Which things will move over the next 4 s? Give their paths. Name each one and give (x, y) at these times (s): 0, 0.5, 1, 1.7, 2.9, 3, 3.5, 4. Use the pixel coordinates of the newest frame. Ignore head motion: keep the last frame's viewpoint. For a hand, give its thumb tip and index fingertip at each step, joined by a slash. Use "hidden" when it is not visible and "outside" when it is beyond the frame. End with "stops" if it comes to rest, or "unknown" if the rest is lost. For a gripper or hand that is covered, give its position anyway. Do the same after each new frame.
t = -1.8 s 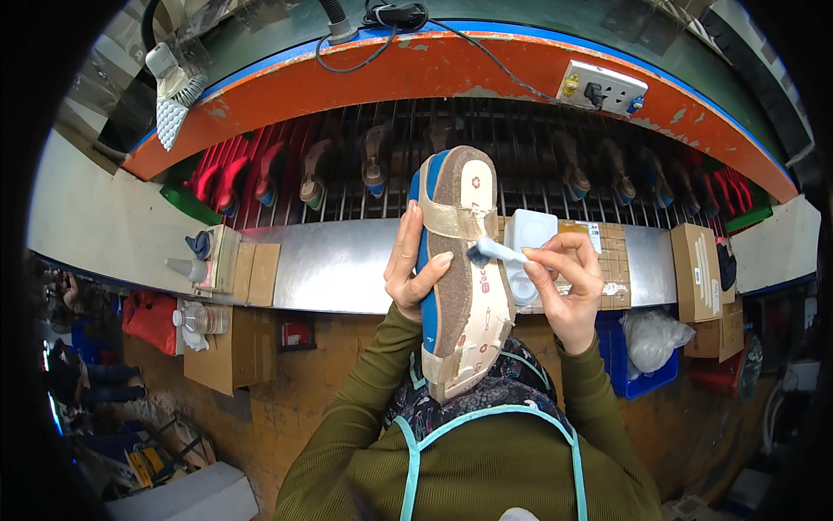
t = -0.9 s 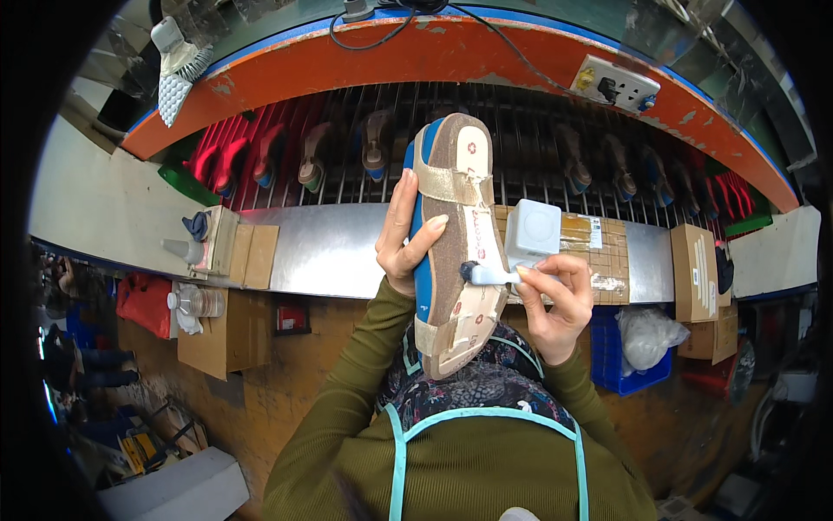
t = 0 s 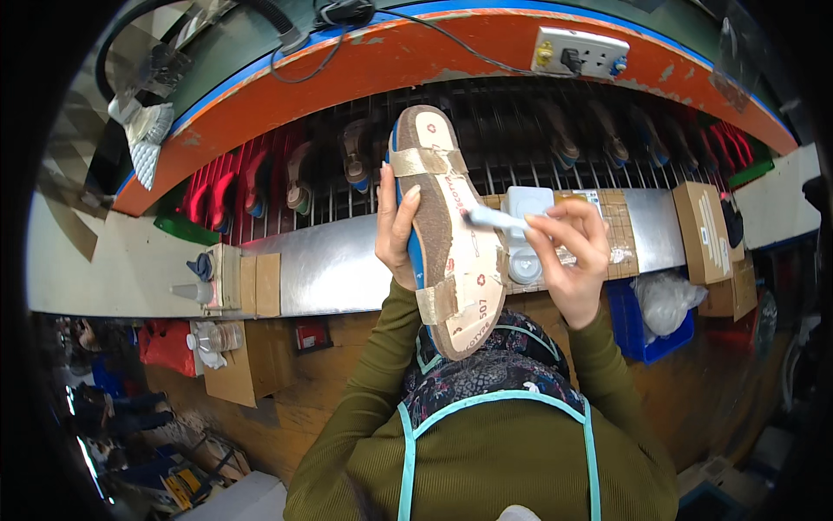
white glue brush: (504, 221) (546, 276) (535, 282) (506, 262) (501, 286) (500, 271) (499, 283) (494, 296)
left hand: (461, 223)/(417, 192) (452, 232)/(398, 196) (464, 228)/(427, 194) (454, 220)/(433, 199) (444, 217)/(413, 186) (447, 216)/(412, 183) (455, 216)/(427, 176) (447, 211)/(435, 175)
right hand: (521, 240)/(526, 223) (557, 281)/(561, 283) (542, 288)/(539, 291) (527, 273)/(530, 259) (520, 291)/(524, 273) (522, 281)/(526, 265) (516, 288)/(521, 270) (515, 300)/(518, 283)

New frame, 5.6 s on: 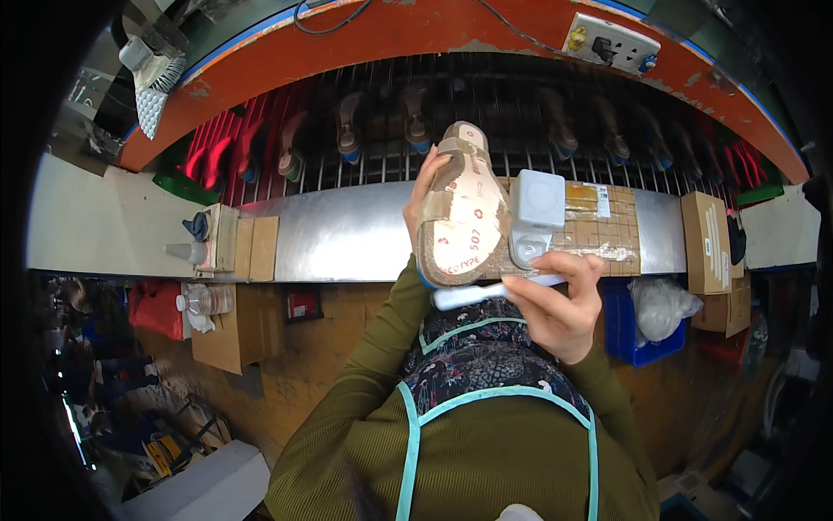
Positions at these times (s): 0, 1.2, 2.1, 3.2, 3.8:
blue sandal with gold straps: (462, 206) (431, 216) (458, 211) (487, 210) (489, 189)
white glue brush: (484, 292) (540, 241) (488, 165) (517, 179) (520, 212)
left hand: (475, 202)/(445, 155) (386, 200)/(421, 186) (439, 238)/(454, 195) (450, 185)/(486, 187) (448, 148)/(492, 156)
right hand: (516, 285)/(519, 266) (547, 250)/(549, 249) (511, 182)/(519, 167) (537, 191)/(544, 174) (539, 222)/(546, 206)

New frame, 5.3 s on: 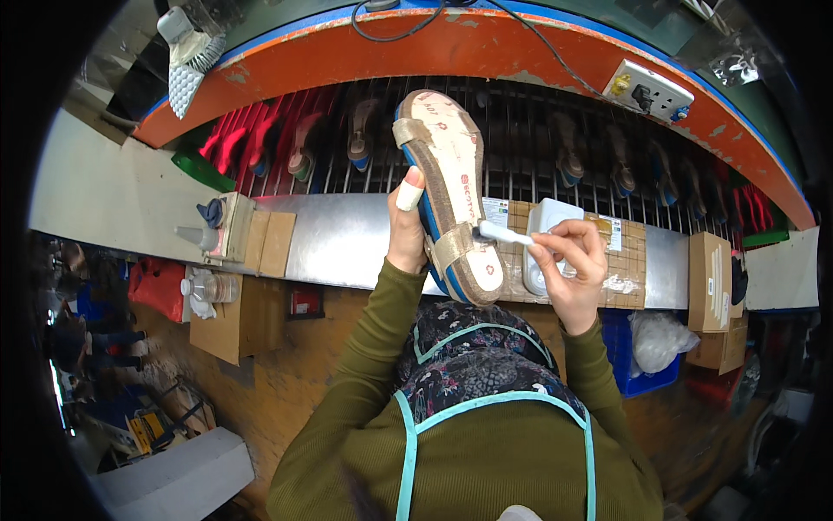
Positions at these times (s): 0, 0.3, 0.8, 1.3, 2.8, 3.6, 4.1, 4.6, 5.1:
blue sandal with gold straps: (446, 195) (428, 180) (428, 181) (463, 179) (557, 211) (481, 172) (486, 155) (492, 132) (492, 132)
white glue brush: (510, 236) (502, 257) (505, 266) (511, 259) (566, 210) (600, 237) (593, 253) (585, 269) (577, 284)
teal-blue sandal with gold straps: (568, 150) (568, 150) (568, 150) (568, 150) (568, 150) (568, 150) (564, 164) (560, 176) (491, 273)
left hand: (404, 168)/(446, 168) (384, 178)/(416, 166) (384, 166)/(412, 147) (412, 142)/(459, 137) (497, 187)/(527, 192) (458, 175)/(490, 182) (458, 175)/(481, 179) (472, 178)/(495, 193) (473, 294)/(496, 254)
right hand: (526, 254)/(531, 244) (522, 270)/(526, 259) (523, 275)/(529, 259) (529, 277)/(538, 260) (582, 227)/(592, 217) (603, 251)/(604, 249) (554, 175)/(567, 170) (585, 174)/(591, 168) (576, 292)/(573, 300)

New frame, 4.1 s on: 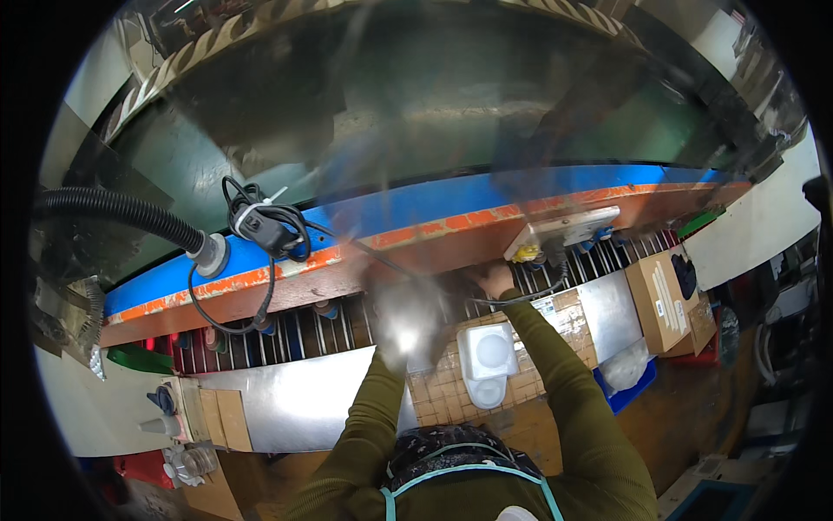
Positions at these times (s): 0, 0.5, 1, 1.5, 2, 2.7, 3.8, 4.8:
white glue brush: (532, 360) (528, 376) (525, 390) (500, 383) (508, 391) (481, 391) (471, 423) (458, 430)
teal-blue sandal with gold straps: (478, 282) (478, 293) (438, 442) (325, 461) (380, 460) (457, 476) (432, 501) (424, 502)
left hand: (380, 297)/(404, 291) (392, 325)/(419, 324) (426, 456)/(437, 399) outside/(269, 434) (320, 457)/(365, 423) (445, 415)/(428, 413) (420, 435)/(408, 436) (419, 438)/(401, 446)
right hand: (475, 271)/(486, 258) (505, 271)/(511, 259) (525, 400)/(525, 403) (510, 386)/(514, 386) (515, 392)/(512, 400) (499, 403)/(504, 391) (494, 414)/(498, 404) (485, 431)/(493, 425)

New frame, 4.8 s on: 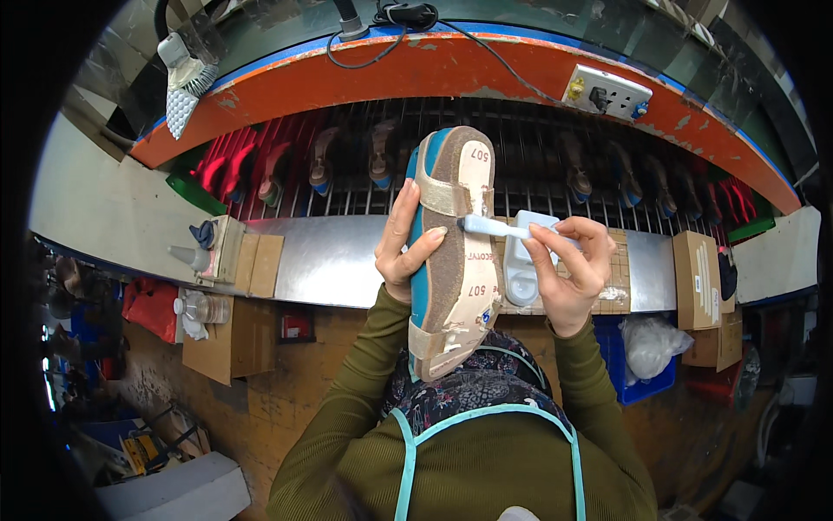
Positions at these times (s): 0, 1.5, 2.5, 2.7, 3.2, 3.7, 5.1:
white glue brush: (500, 229) (501, 264) (516, 217) (518, 232) (500, 251) (501, 270) (496, 286)
teal-blue sandal with gold straps: (453, 254) (457, 215) (466, 214) (463, 213) (445, 213) (445, 213) (449, 208)
left hand: (457, 245)/(441, 230) (462, 204)/(446, 181) (480, 207)/(443, 172) (475, 207)/(441, 172) (452, 202)/(434, 174) (452, 201)/(430, 167) (466, 206)/(428, 161)
right hand: (524, 243)/(534, 226) (509, 274)/(521, 257) (535, 229)/(543, 215) (538, 244)/(542, 233) (519, 268)/(525, 253) (520, 261)/(526, 247) (507, 290)/(520, 268)

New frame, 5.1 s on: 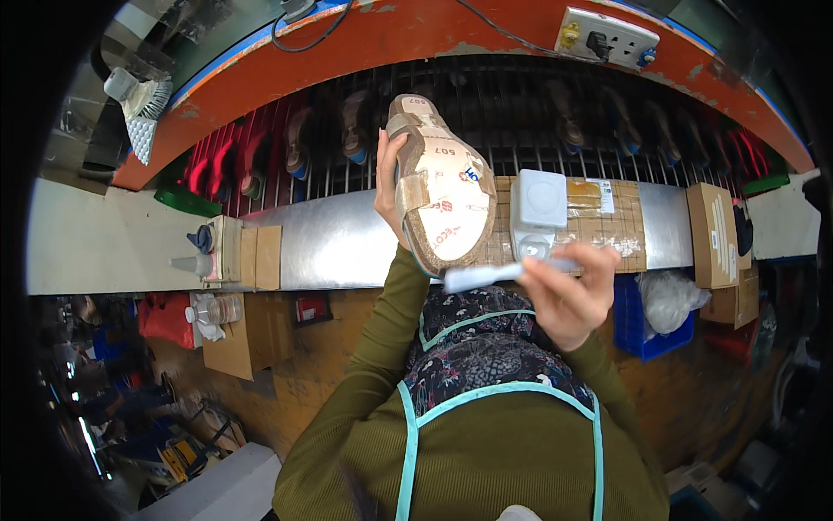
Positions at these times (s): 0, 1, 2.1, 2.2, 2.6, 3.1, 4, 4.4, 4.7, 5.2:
white glue brush: (497, 274) (508, 291) (543, 259) (543, 261) (544, 268) (511, 228) (490, 194) (495, 207) (497, 227) (497, 252)
teal-blue sandal with gold straps: (440, 186) (448, 223) (373, 265) (374, 265) (401, 234) (469, 226) (462, 230) (462, 231) (465, 226) (461, 209)
left hand: (458, 181)/(410, 138) (458, 218)/(441, 157) (330, 246)/(399, 189) (334, 243)/(398, 188) (338, 219)/(399, 192) (426, 231)/(468, 196) (419, 217)/(462, 200) (423, 206)/(464, 199) (418, 197)/(462, 184) (412, 166)/(467, 165)
right hand: (510, 275)/(523, 254) (523, 298)/(535, 283) (553, 266)/(555, 267) (554, 266)/(556, 268) (553, 270)/(549, 277) (534, 244)/(543, 228) (515, 207)/(523, 187) (521, 213)/(527, 197) (517, 234)/(525, 219) (521, 253)/(530, 237)

